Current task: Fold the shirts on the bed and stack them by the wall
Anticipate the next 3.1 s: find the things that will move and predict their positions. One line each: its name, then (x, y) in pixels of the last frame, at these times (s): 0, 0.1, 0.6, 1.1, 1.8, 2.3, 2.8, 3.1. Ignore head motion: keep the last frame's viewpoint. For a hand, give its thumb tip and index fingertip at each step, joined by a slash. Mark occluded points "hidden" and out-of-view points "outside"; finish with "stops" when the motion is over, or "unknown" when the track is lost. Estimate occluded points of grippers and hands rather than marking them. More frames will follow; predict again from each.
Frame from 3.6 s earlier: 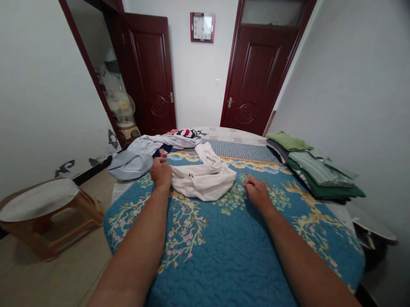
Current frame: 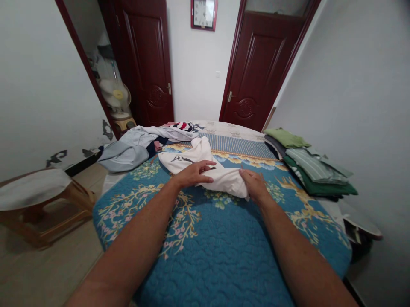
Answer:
white tiger-print T-shirt: (202, 164) (202, 163) (205, 163) (204, 166) (205, 162) (208, 170) (197, 169) (191, 170)
left hand: (213, 180)/(216, 165) (213, 187)/(217, 167) (215, 177)/(216, 167) (191, 159)/(194, 158) (216, 170)/(211, 179) (207, 161)/(212, 163) (207, 174)/(212, 174) (173, 145)/(178, 144)
right hand: (239, 170)/(234, 173) (238, 170)/(234, 174) (237, 172)/(235, 177) (227, 189)/(229, 193) (235, 177)/(229, 177) (221, 189)/(215, 192) (211, 188)/(203, 180) (230, 186)/(230, 184)

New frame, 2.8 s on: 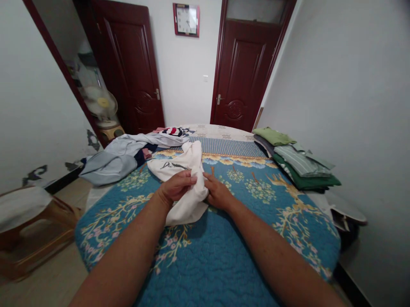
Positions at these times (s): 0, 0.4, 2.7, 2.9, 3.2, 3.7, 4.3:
white tiger-print T-shirt: (187, 175) (181, 177) (198, 175) stops
left hand: (197, 180)/(203, 178) (160, 152)/(166, 151) (150, 165)/(148, 156) stops
right hand: (204, 193)/(195, 186) (223, 189)/(222, 186) unknown

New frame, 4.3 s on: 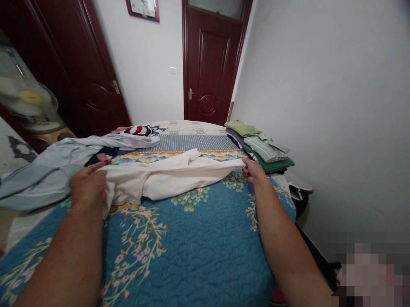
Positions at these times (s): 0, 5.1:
white tiger-print T-shirt: (169, 176) (193, 172)
right hand: (241, 156)/(243, 161) (259, 182)/(259, 181)

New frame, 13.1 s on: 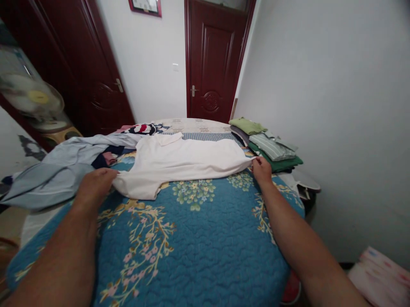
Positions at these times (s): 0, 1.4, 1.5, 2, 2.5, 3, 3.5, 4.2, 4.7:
white tiger-print T-shirt: (184, 161) (182, 163) (183, 163) (182, 163) (181, 162) (182, 161) (187, 164) (194, 167) (195, 167)
right hand: (253, 159)/(251, 158) (243, 170)/(246, 174) (243, 167)/(246, 171) (243, 171)/(240, 167) (248, 161)/(251, 167) (253, 158)/(255, 164) unknown

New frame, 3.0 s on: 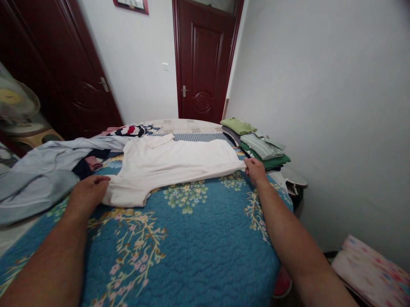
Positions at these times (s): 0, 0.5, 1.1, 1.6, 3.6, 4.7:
white tiger-print T-shirt: (173, 164) (179, 166) (185, 169) (187, 169) (182, 160) (186, 170)
left hand: (109, 182)/(109, 182) (131, 205)/(140, 206) (142, 183)/(131, 190) (87, 184)/(92, 189) unknown

